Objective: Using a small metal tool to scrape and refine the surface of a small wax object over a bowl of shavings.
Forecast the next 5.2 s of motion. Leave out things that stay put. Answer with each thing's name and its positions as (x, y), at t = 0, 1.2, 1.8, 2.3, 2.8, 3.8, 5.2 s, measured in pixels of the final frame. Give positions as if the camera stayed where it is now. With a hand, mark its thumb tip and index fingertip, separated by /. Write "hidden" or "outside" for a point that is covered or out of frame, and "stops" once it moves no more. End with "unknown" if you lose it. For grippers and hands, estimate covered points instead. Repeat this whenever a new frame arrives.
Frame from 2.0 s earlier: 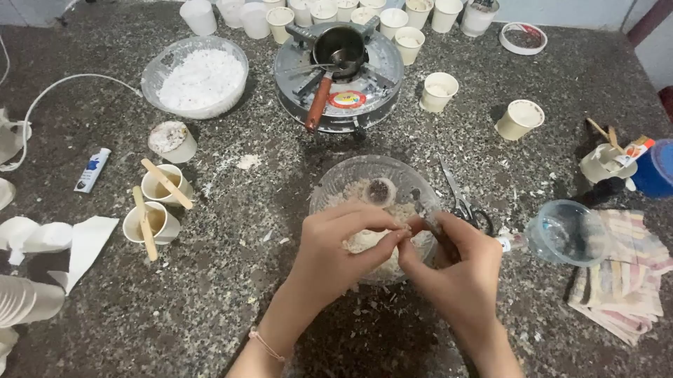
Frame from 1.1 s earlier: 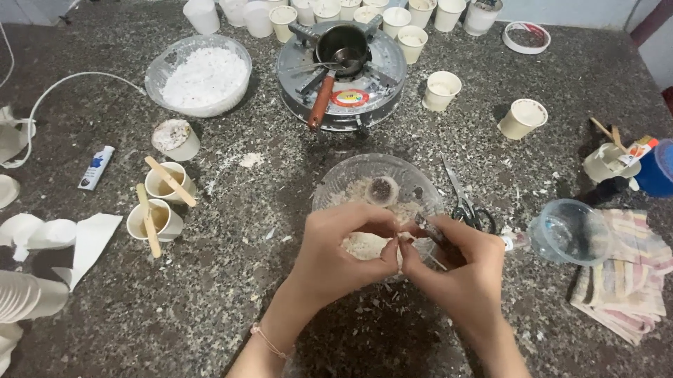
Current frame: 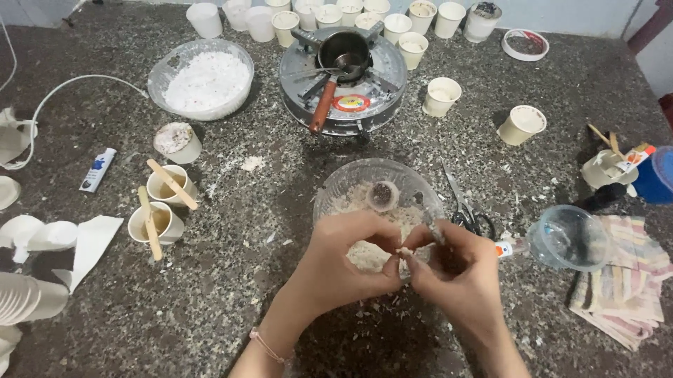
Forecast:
small metal blade tool: (437, 237) (428, 234) (442, 232) (406, 225) stops
short waxy wick: (404, 252) (391, 223) (399, 223) (398, 191) (398, 201) (397, 207) (399, 211)
left hand: (397, 260)/(401, 247) (394, 229)/(394, 207) (396, 243)/(401, 221) (375, 202)/(381, 194) (380, 207)/(382, 191) (386, 220)/(391, 209) (385, 221)/(391, 217)
right hand: (400, 260)/(406, 258) (391, 241)/(391, 231) (403, 235)/(400, 226) (411, 234)/(395, 221) (405, 230)/(392, 201) (405, 234)/(388, 211) (408, 229)/(384, 213)

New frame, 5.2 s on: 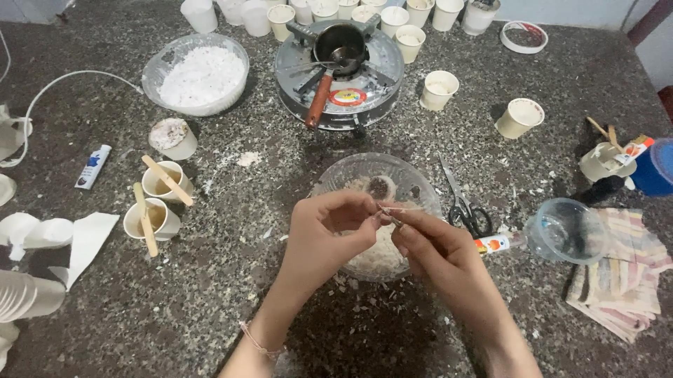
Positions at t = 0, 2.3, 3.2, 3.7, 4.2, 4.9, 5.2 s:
small metal blade tool: (397, 223) hidden (439, 196) (443, 197) (431, 189) (360, 252) (367, 236)
white wax lump: hidden hidden (350, 223) (362, 215) (378, 204) (334, 236) (341, 226)
left hand: (379, 220)/(384, 216) (352, 215)/(354, 197) (359, 197)/(358, 199) (357, 234)/(364, 222) (372, 199)/(393, 185) (338, 266)/(339, 223) (342, 250)/(340, 222)

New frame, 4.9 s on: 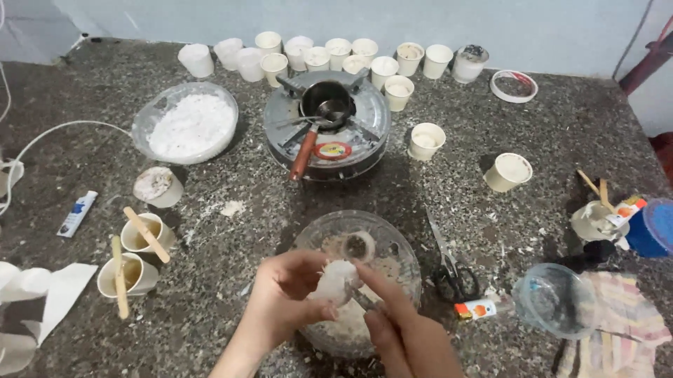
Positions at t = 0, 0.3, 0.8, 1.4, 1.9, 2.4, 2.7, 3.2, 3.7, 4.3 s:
small metal blade tool: (362, 298) (369, 282) (383, 287) (381, 275) (387, 269) (394, 269) (396, 265) (405, 260) (401, 267) (403, 271)
white wax lump: (335, 283) (343, 274) (363, 262) (363, 265) (367, 265) (372, 267) (371, 268) (368, 249) (366, 253) (376, 270)
left hand: (338, 315)/(340, 268) (343, 299)/(342, 267) (358, 262)/(372, 249) (356, 254)/(374, 259) (364, 273)/(375, 249) (379, 289)/(380, 252) (382, 291)/(381, 254) (368, 265)/(370, 228) (369, 270)/(368, 231) (372, 285)/(380, 251)
right hand: (370, 312)/(355, 265) (381, 299)/(362, 266) (392, 297)/(378, 242) (391, 287)/(376, 251) (396, 285)/(381, 249) (401, 281)/(382, 247) (408, 278)/(385, 247) (409, 277)/(393, 234) (403, 290)/(390, 234) (411, 281)/(386, 250)

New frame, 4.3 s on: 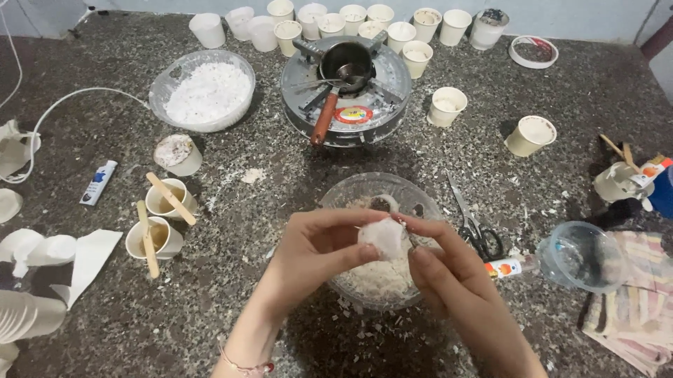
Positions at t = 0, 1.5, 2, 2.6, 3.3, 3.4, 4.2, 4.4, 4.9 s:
small metal blade tool: (410, 242) (408, 245) (398, 249) (408, 237) (405, 229) (407, 233) (394, 248) stops
white wax lump: (383, 238) (383, 237) (377, 225) (387, 240) (365, 212) (364, 211) (375, 222) (375, 229) (370, 226)
left hand: (379, 254)/(387, 220) (379, 249)/(390, 218) (376, 239)/(381, 210) (383, 254)/(390, 223) (371, 230)/(361, 171) (371, 231)/(370, 186) (381, 250)/(376, 204) (382, 259)/(376, 214) (381, 258)/(362, 222)
right hand: (419, 251)/(392, 220) (413, 256)/(393, 223) (410, 264)/(391, 207) (411, 252)/(394, 230) (412, 246)/(393, 213) (417, 246)/(396, 218) (402, 260)/(390, 202) stops

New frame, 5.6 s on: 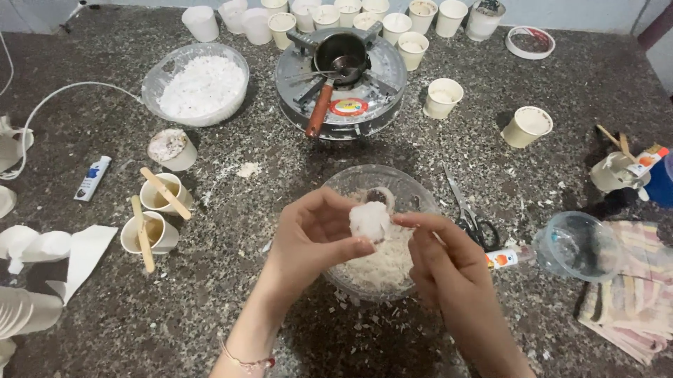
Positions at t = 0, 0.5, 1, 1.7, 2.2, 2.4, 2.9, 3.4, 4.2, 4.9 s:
small metal blade tool: (410, 229) (386, 241) (394, 234) (399, 231) (394, 231) (397, 230) (393, 232) (386, 252) (389, 245) (392, 245)
white wax lump: (369, 222) (367, 216) (376, 235) (377, 235) (375, 233) (377, 233) (374, 230) stops
left hand: (376, 250)/(362, 217) (369, 239)/(361, 210) (376, 255)/(370, 225) (380, 260)/(380, 221) (378, 258)/(377, 219) (381, 258)/(381, 217) (378, 255)/(375, 215) (375, 251)/(372, 209) (377, 262)/(374, 217) (376, 258)/(375, 210)
right hand: (419, 233)/(390, 224) (391, 257)/(386, 194) (403, 248)/(385, 224) (404, 249)/(387, 222) (401, 253)/(385, 225) (403, 246)/(387, 224) (398, 254)/(381, 216) (391, 268)/(382, 201) (399, 265)/(385, 218) (398, 262)/(383, 216)

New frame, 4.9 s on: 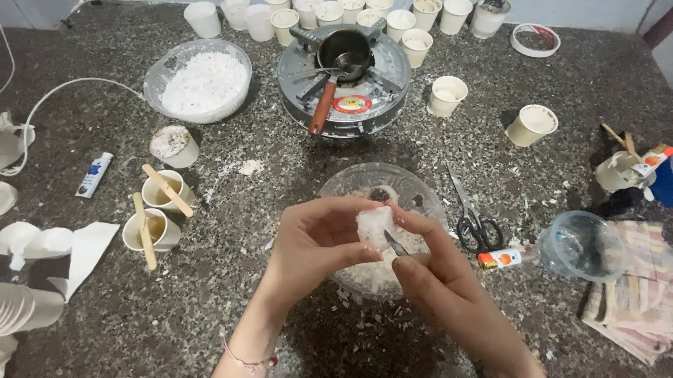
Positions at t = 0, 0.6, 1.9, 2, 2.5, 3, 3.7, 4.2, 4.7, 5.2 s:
small metal blade tool: (395, 245) (406, 239) (401, 225) (401, 225) (399, 234) (396, 244) (403, 234) (395, 240) (405, 230) (397, 238)
white wax lump: (375, 227) (379, 232) (384, 236) (384, 233) (365, 203) (373, 217) (380, 217) stops
left hand: (380, 258)/(379, 209) (382, 258)/(382, 213) (387, 263)/(389, 217) (387, 258)/(388, 211) (369, 227)/(369, 184) (377, 242)/(374, 199) (378, 242)/(377, 199) (374, 234)/(374, 194) stops
right hand: (402, 262)/(386, 215) (407, 253)/(388, 223) (408, 248)/(392, 227) (408, 245)/(388, 221) (400, 250)/(391, 197) (402, 256)/(388, 202) (409, 254)/(395, 213) (401, 256)/(389, 201) (410, 244)/(391, 204) (403, 253)/(390, 207)

